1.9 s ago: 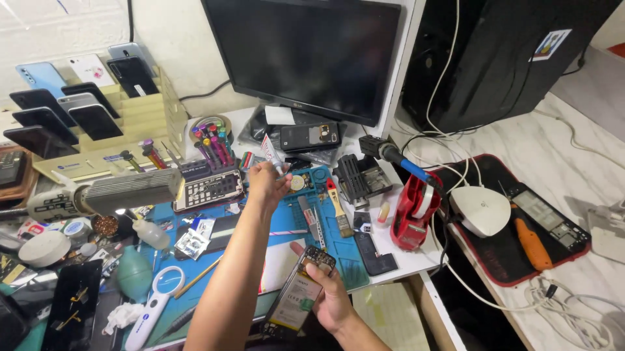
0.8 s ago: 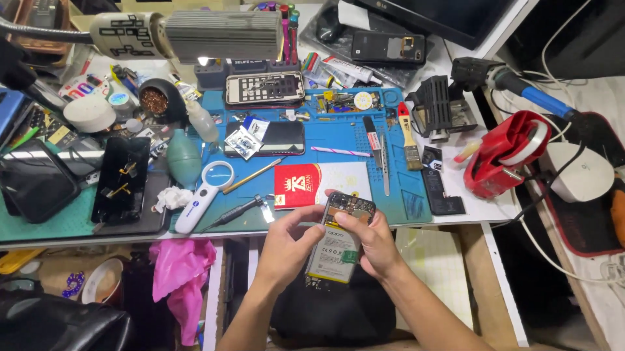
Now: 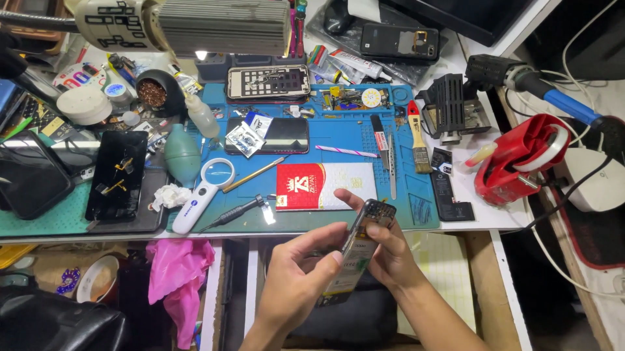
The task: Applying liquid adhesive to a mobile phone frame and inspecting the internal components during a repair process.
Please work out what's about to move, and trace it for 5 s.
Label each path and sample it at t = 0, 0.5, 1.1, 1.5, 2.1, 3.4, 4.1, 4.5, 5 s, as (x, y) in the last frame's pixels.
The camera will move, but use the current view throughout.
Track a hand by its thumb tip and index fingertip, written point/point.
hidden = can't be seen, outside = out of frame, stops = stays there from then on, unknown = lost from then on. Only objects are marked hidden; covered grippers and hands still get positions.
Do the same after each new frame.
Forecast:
opened phone with exposed battery: (355, 252) (348, 233) (341, 231) (345, 235) (349, 236) (355, 234) (353, 235) (350, 238) (343, 255)
left hand: (339, 255)/(346, 227) (336, 247)/(335, 229) (333, 248)/(334, 232) (334, 253)/(337, 234) (339, 253)/(339, 236) (339, 234)/(342, 239) (339, 237)/(342, 240) (338, 237)/(339, 244) (334, 246)/(326, 251)
right hand: (367, 226)/(348, 213) (359, 212)/(350, 201) (353, 218)/(364, 191) (354, 220)/(369, 205) (357, 220)/(381, 203) (354, 227)/(382, 204) (353, 229)/(381, 203) (351, 231)/(380, 203) (345, 234)/(360, 203)

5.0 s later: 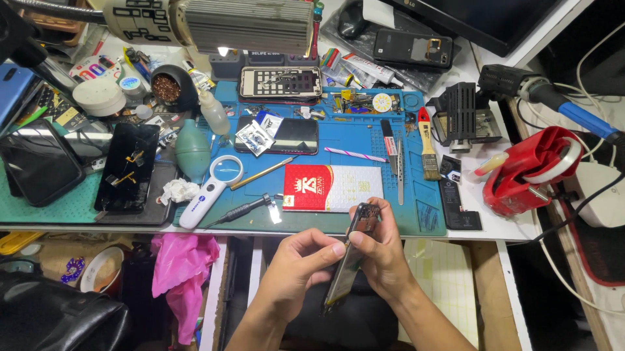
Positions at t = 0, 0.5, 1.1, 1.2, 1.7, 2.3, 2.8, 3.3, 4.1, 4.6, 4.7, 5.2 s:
opened phone with exposed battery: (351, 257) (350, 263) (350, 267) (349, 266) (349, 271) stops
left hand: (343, 247)/(334, 253) (340, 252)/(338, 253) (341, 255)/(336, 260) (340, 255)/(337, 259) (337, 256)/(336, 261) (339, 259)/(334, 265) (337, 260)/(334, 265) (337, 259)/(332, 265) stops
right hand: (354, 236)/(369, 206) (351, 240)/(361, 209) (348, 242)/(355, 211) (347, 242)/(354, 210) (346, 241)/(349, 212) (344, 244)/(348, 213) (344, 244)/(347, 213) (343, 244)/(347, 212) (340, 245)/(346, 211) stops

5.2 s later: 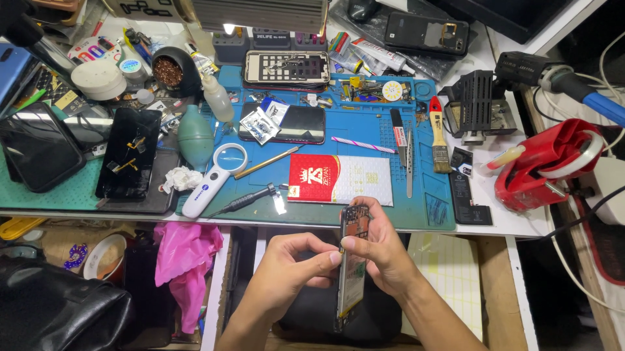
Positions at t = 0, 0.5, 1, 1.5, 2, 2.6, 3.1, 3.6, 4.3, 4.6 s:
right hand: (344, 240)/(353, 206) (344, 251)/(349, 205) stops

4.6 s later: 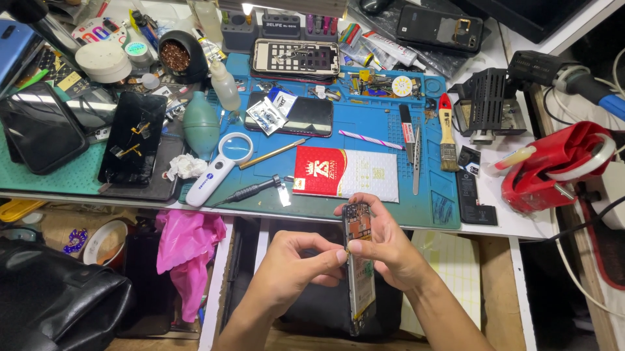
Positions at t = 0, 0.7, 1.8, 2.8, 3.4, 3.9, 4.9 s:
opened phone with exposed battery: (359, 266) (359, 268) (361, 268) (353, 256) (357, 244) (364, 226) (364, 235)
left hand: (346, 251)/(346, 260) (346, 252)/(345, 262) (349, 253)/(348, 261) (337, 237)/(339, 242) (332, 239)/(340, 226) (352, 251)/(356, 232) (359, 259)/(358, 247)
right hand: (350, 246)/(349, 202) (350, 247)/(346, 203) (361, 250)/(346, 202) (352, 239)/(353, 194) (361, 226)/(366, 186) (366, 228)/(378, 185) (370, 233)/(362, 179)

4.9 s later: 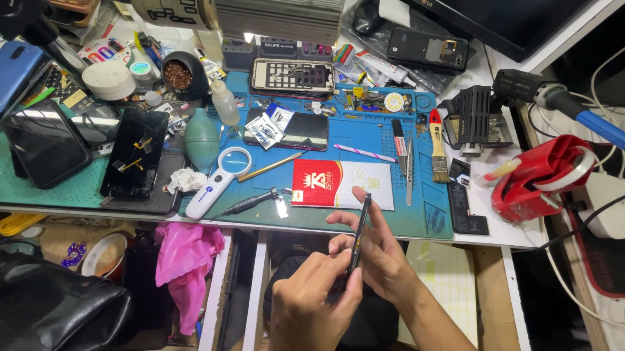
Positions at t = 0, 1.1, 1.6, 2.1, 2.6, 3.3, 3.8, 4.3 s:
opened phone with exposed battery: (357, 244) (326, 231) (318, 228) (357, 231) (353, 240) stops
left hand: (353, 267)/(352, 256) (302, 235)/(302, 222) (296, 234)/(297, 222) (353, 251)/(350, 241) (357, 265)/(350, 234) (342, 241)/(346, 239) (344, 240)/(349, 241) (343, 240)/(348, 244)
right hand: (364, 242)/(356, 191) (440, 200)/(366, 179) (376, 220)/(359, 184) (349, 244)/(355, 195) (351, 246)/(354, 197) (342, 249)/(350, 193) (345, 250)/(342, 192) (343, 253)/(349, 192)

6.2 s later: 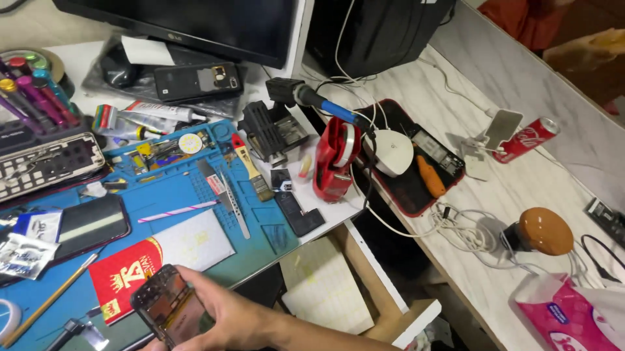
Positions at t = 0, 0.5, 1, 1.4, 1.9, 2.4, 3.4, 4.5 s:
opened phone with exposed battery: (178, 314) (192, 291) (176, 308) (189, 308) (183, 314) (182, 340) (183, 335) (183, 344)
right hand: (181, 347)/(160, 270) (178, 314)/(181, 247) (185, 297)/(183, 266) (197, 298)/(199, 269) (189, 303)/(188, 278) (179, 318)/(176, 289) (177, 320)/(190, 294) (177, 327)/(185, 296)

